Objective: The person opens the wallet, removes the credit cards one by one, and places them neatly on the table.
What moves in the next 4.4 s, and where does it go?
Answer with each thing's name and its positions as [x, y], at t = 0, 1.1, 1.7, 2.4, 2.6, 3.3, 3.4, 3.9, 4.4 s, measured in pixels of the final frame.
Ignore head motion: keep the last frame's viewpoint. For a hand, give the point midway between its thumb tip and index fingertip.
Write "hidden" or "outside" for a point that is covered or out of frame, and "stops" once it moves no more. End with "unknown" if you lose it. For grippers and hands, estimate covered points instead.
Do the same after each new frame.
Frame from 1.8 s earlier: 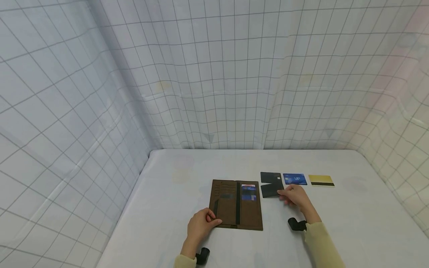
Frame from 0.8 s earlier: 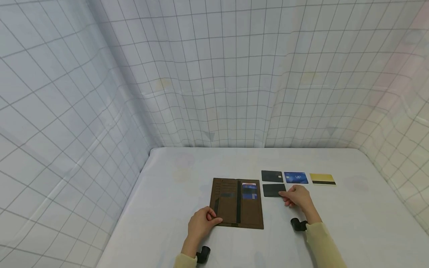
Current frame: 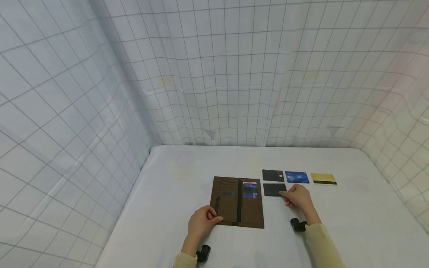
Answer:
right hand: [277, 194] [276, 194] [268, 192] [232, 189] [227, 193] stops

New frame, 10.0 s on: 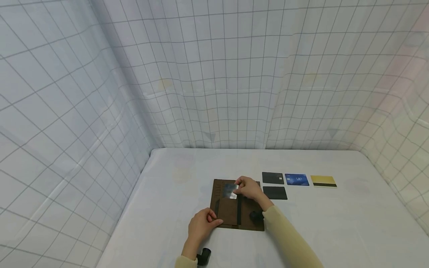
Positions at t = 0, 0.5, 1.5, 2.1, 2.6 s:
right hand: [227, 188] [229, 186] [236, 187] [238, 189] [240, 190]

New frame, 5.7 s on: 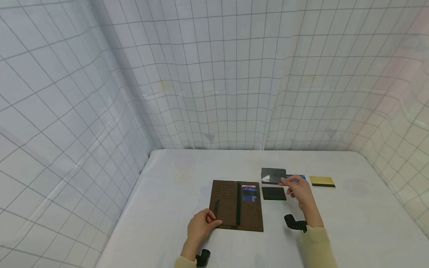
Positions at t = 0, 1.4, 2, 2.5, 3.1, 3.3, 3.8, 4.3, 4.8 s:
glossy dark gray card: [273, 176] [294, 191] [297, 193] stops
right hand: [276, 180] [297, 196] [300, 198] [302, 199] [304, 200] stops

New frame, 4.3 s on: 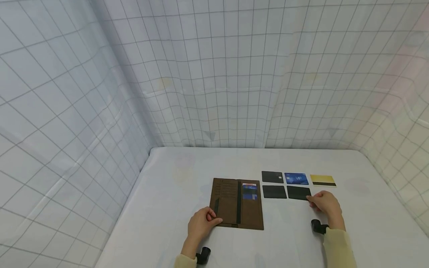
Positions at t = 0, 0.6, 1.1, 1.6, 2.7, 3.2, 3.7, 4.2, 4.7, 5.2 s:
right hand: [305, 200] [305, 200] [305, 201] [305, 200] [296, 195] [265, 185] [251, 184] [250, 184] [248, 185] [247, 185]

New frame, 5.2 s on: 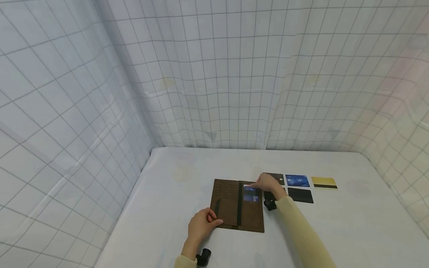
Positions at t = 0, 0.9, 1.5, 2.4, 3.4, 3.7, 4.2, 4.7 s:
left hand: [211, 220] [212, 220] [212, 221] [212, 221] [238, 230] [241, 234] [241, 233] unknown

